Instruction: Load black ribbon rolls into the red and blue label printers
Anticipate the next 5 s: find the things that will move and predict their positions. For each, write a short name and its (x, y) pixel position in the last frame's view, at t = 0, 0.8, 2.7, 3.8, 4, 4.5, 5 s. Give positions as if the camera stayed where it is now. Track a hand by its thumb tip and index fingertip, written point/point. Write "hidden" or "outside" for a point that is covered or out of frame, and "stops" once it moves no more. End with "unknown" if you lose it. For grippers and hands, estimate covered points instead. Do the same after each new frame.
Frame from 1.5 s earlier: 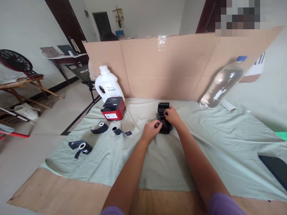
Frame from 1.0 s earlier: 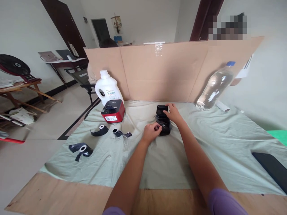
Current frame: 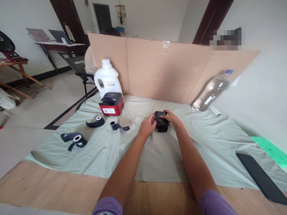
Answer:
dark blue label printer: (161, 122) (161, 122) hidden (202, 120) stops
red and black label printer: (112, 104) (112, 104) (112, 104) (116, 102) (133, 95) (163, 125) (161, 127)
left hand: (155, 121)/(156, 118) (155, 120)/(156, 115) (192, 127)/(190, 117) (109, 100)/(108, 100) (124, 92)/(126, 93) (155, 130)/(154, 121) (153, 132)/(152, 124)

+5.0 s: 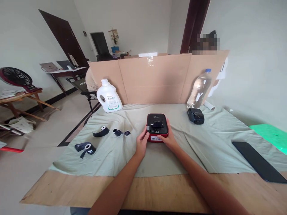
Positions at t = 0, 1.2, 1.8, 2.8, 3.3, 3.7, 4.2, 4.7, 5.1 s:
red and black label printer: (157, 127) (157, 128) (157, 130) (153, 130) (151, 130) (150, 123) (150, 123) (153, 125) (156, 128)
thin black ribbon roll: (117, 133) (117, 133) (117, 133) (117, 133) (117, 133) (117, 133) (117, 133) (123, 122) (158, 121)
black ribbon roll with white core: hidden hidden hidden hidden (151, 112) (114, 119) (114, 125) stops
right hand: (157, 135)/(168, 118) (158, 137)/(168, 119) (159, 136)/(167, 119) (158, 126)/(155, 126) (151, 115)/(150, 112) (114, 121)/(109, 117) (113, 126)/(111, 121) (124, 124)/(125, 120) (161, 118)/(160, 119)

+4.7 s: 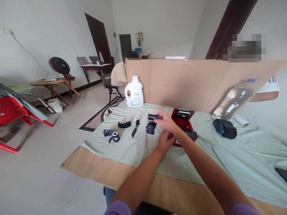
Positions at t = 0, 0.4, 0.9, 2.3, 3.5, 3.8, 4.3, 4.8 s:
red and black label printer: (184, 128) (189, 131) (190, 131) (188, 131) stops
thin black ribbon roll: (153, 118) (187, 125) (180, 126) hidden hidden hidden hidden hidden
left hand: (176, 135)/(176, 131) (178, 136)/(176, 128) (181, 141)/(183, 134) (181, 141)/(183, 135) (178, 141)/(177, 127) stops
right hand: (154, 120)/(155, 117) (191, 123)/(189, 123) (184, 125)/(181, 124) (195, 120)/(192, 118) (194, 128)/(190, 122) (193, 129)/(189, 121) stops

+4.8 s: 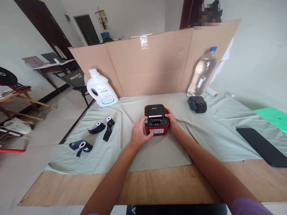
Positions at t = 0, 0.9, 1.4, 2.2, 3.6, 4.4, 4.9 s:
red and black label printer: (156, 120) (155, 121) (155, 120) (156, 121) (156, 120) (106, 103) (108, 108)
left hand: (151, 130)/(146, 117) (148, 117)/(147, 109) (147, 117)/(147, 108) (147, 114)/(149, 108) (148, 122)/(147, 116) (98, 105)/(100, 102) (96, 108)/(93, 104)

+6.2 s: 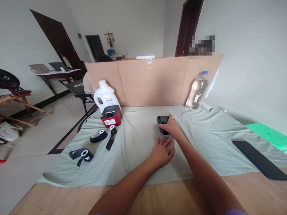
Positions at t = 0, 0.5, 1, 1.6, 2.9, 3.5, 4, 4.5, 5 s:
black ribbon roll with curled tail: hidden hidden hidden hidden (159, 122) (160, 121) (127, 134) (104, 156) (104, 156)
left hand: (174, 151)/(173, 141) (174, 151)/(174, 141) (152, 124)/(150, 120) (153, 126)/(154, 124) (154, 114)/(152, 120) (158, 125)/(160, 122) (131, 136)/(127, 130) (99, 158)/(94, 152) (116, 129)/(114, 124)
right hand: (160, 125)/(170, 114) (158, 120)/(167, 115) (167, 123)/(164, 120) (167, 124)/(163, 121) (167, 124)/(163, 121) (166, 124)/(163, 121) (170, 122)/(166, 120) stops

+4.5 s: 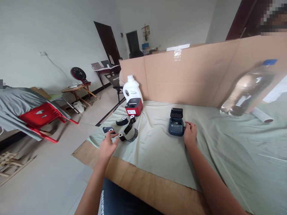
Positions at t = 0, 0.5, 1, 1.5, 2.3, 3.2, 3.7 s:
black ribbon roll with white core: (133, 119) (133, 119) (175, 116) (176, 121) (177, 123) (176, 123) hidden
left hand: (118, 137)/(115, 132) (134, 119)/(134, 115) (174, 111)/(172, 110) (176, 119)/(174, 116) (175, 132)/(180, 128) (176, 137)/(181, 136) (176, 137)/(181, 137)
right hand: (188, 124)/(185, 122) (188, 125)/(185, 123) (188, 125)/(184, 123) (188, 125)/(184, 123) (187, 124)/(184, 123) (181, 119)/(180, 113) (178, 122)/(178, 116)

